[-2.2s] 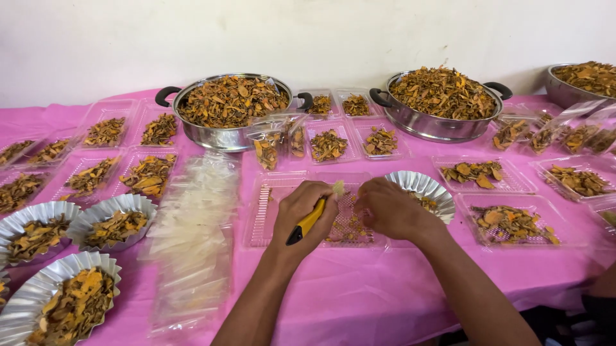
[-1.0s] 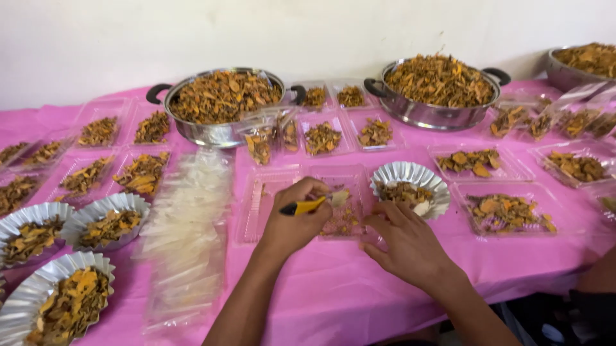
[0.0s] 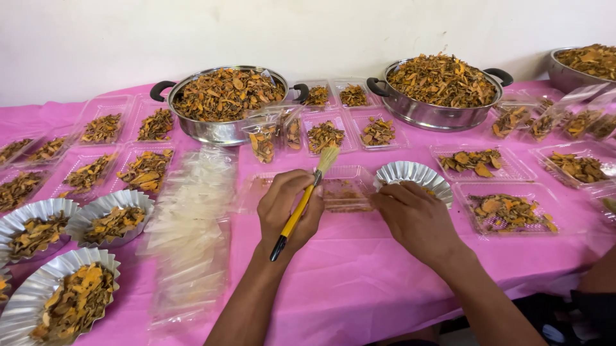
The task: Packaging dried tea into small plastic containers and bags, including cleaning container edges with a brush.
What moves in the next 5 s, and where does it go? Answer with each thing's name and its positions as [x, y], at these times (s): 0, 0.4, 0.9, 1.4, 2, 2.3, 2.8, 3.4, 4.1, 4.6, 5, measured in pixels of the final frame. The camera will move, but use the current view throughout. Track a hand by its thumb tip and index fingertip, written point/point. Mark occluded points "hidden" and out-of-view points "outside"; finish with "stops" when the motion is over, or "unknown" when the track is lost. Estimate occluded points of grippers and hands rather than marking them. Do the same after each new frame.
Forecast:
yellow-handled brush: [302, 204] [305, 204] [306, 203] [309, 203] [314, 197] [316, 196] [317, 194] [323, 198] [313, 197] [317, 194] [320, 194]
open clear plastic clamshell container: [310, 190] [314, 190] [309, 188] [309, 191] [318, 200] [313, 199] stops
dried tea slice: hidden hidden hidden hidden hidden hidden [334, 174] [344, 181] stops
left hand: [317, 185]/[314, 179] [321, 186]/[317, 180] [324, 185]/[320, 179] [327, 186]/[322, 180] [323, 188]/[321, 181] [326, 188]/[324, 182] [322, 188]/[322, 184] [330, 196]/[326, 196] [322, 189]/[317, 193] [328, 188]/[329, 185] [333, 186]/[332, 179]
right hand: [378, 199]/[377, 206] [379, 198]/[378, 206] [378, 200]/[374, 207] [383, 207]/[376, 205] [364, 185]/[361, 178] [338, 182]/[345, 180] [338, 178]/[337, 180] [349, 187]/[340, 177] [351, 185]/[341, 170] [351, 181]/[342, 165] [351, 174]/[338, 163]

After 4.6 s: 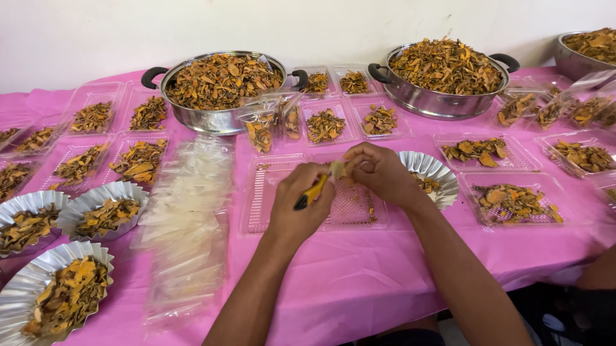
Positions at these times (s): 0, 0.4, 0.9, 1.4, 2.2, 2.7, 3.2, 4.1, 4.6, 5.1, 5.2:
yellow-handled brush: [317, 187] [320, 188] [315, 188] [316, 185] [308, 191] [309, 192] [331, 203] [330, 207] [325, 202] [316, 185] [323, 189]
dried tea slice: hidden hidden hidden hidden hidden hidden hidden hidden [337, 165] [351, 165] [353, 167]
left hand: [328, 181]/[330, 178] [334, 179]/[334, 173] [328, 177]/[329, 172] [332, 175]/[332, 169] [319, 182]/[318, 178] [320, 181]/[320, 177] [324, 208]/[333, 192] [325, 211]/[334, 197] [323, 204]/[326, 194] [329, 177]/[330, 168] [340, 183]/[340, 173]
right hand: [353, 173]/[343, 157] [352, 166]/[338, 155] [348, 167]/[339, 162] [349, 169]/[341, 158] [406, 180]/[386, 165] [352, 166]/[355, 161] [344, 162]/[347, 166] [335, 156]/[337, 153] [339, 158]/[341, 157] [352, 168]/[351, 164] [351, 170]/[349, 164]

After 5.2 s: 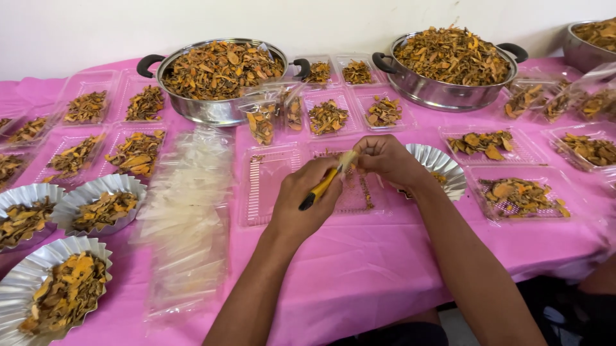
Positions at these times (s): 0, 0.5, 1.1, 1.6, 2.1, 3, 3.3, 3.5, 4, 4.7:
yellow-handled brush: [325, 183] [317, 183] [320, 185] [313, 181] [313, 179] [323, 186] [322, 184] [319, 184] stops
left hand: [343, 177]/[343, 166] [329, 177]/[330, 172] [333, 181]/[332, 178] [324, 173]/[326, 170] [325, 172]/[325, 169] [328, 185]/[323, 185] [327, 184]/[322, 184] stops
right hand: [353, 163]/[351, 157] [352, 164]/[351, 158] [363, 154]/[362, 150] [421, 146]/[418, 148] [359, 151]/[347, 154] [345, 171]/[346, 172] [346, 170]/[347, 173] [343, 172]/[343, 173] stops

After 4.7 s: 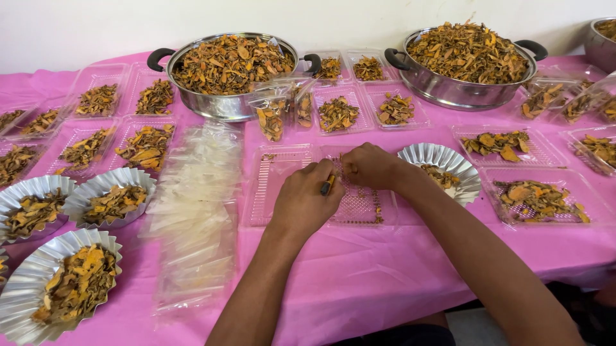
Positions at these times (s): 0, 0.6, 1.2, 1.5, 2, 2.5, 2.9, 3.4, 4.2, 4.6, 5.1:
yellow-handled brush: [329, 182] [335, 181] [332, 179] [328, 177] [339, 183] [341, 186] [335, 182] [341, 195] [346, 207] stops
dried tea slice: [350, 168] [365, 158] [414, 166] hidden hidden hidden hidden hidden hidden hidden hidden
left hand: [337, 181]/[330, 181] [348, 176]/[348, 170] [346, 174]/[344, 170] [338, 170]/[339, 166] [347, 179]/[344, 175] [347, 180]/[347, 173] [341, 181]/[344, 158] [332, 206]/[346, 185] [328, 227]/[327, 209] [317, 238]/[317, 213] [206, 127]/[187, 127]
right hand: [352, 175]/[354, 175] [362, 156]/[361, 150] [416, 171]/[420, 166] [408, 150]/[425, 159] [388, 177]/[382, 176] [384, 182]/[375, 174] [399, 235]/[403, 205] [469, 210]/[476, 196] [447, 215]/[439, 210] [454, 217]/[442, 213] [451, 216]/[461, 202]

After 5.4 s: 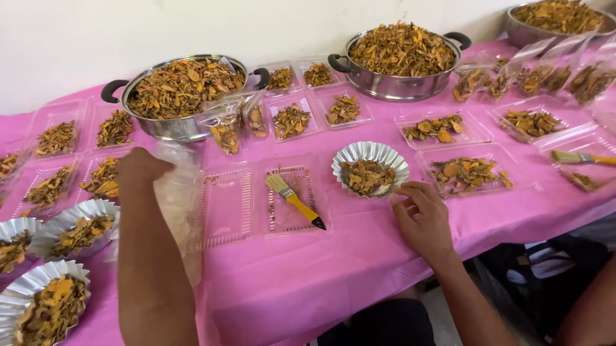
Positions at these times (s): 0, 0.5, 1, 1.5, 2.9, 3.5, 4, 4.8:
small clear zip bag: [173, 159] [134, 142] [144, 124] [362, 250] [367, 320] [367, 310] [430, 202] [429, 167]
left hand: [179, 170]/[143, 159] [108, 153]/[111, 147] [119, 146]/[116, 151] [329, 235]/[335, 241] [382, 333]/[390, 320] [384, 328]/[377, 291] [351, 175]/[353, 161] [355, 164]/[364, 168]
right hand: [394, 200]/[396, 190] [397, 197]/[396, 192] [379, 211]/[385, 189] outside/[373, 199] [361, 328]/[363, 299] [361, 325]/[376, 288] [406, 221]/[442, 186] [409, 183]/[439, 148]

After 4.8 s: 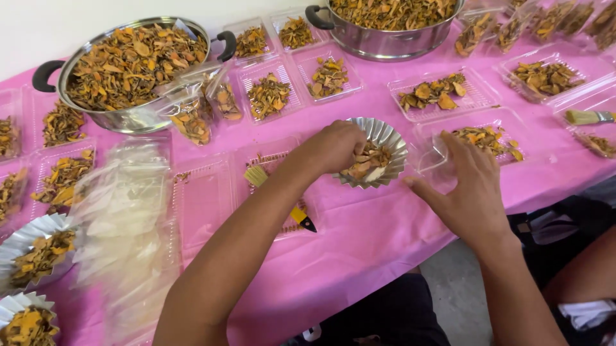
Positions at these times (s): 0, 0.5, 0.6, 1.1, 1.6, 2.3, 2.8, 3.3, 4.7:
small clear zip bag: [430, 159] [414, 171] [401, 163] [392, 143] [385, 139] [387, 138] [387, 150] [382, 154] [424, 148]
pinch of dried tea slices: [364, 157] [374, 168] [370, 166] [354, 154] [359, 108] [374, 119] [390, 154] [386, 160] [426, 153]
left hand: [341, 155]/[352, 159] [365, 193]/[359, 177] [364, 178]/[361, 168] [353, 161]/[352, 155] [369, 119]/[374, 98] [376, 126]/[382, 115] [368, 136]/[385, 134] [367, 140]/[379, 130] [363, 176]/[370, 151]
right hand: [407, 180]/[441, 135] [395, 186]/[424, 138] [385, 177]/[417, 128] [373, 151]/[405, 112] [365, 157]/[402, 109] [365, 152]/[403, 110] [364, 155]/[399, 113] [356, 161]/[390, 116] [390, 163]/[442, 107]

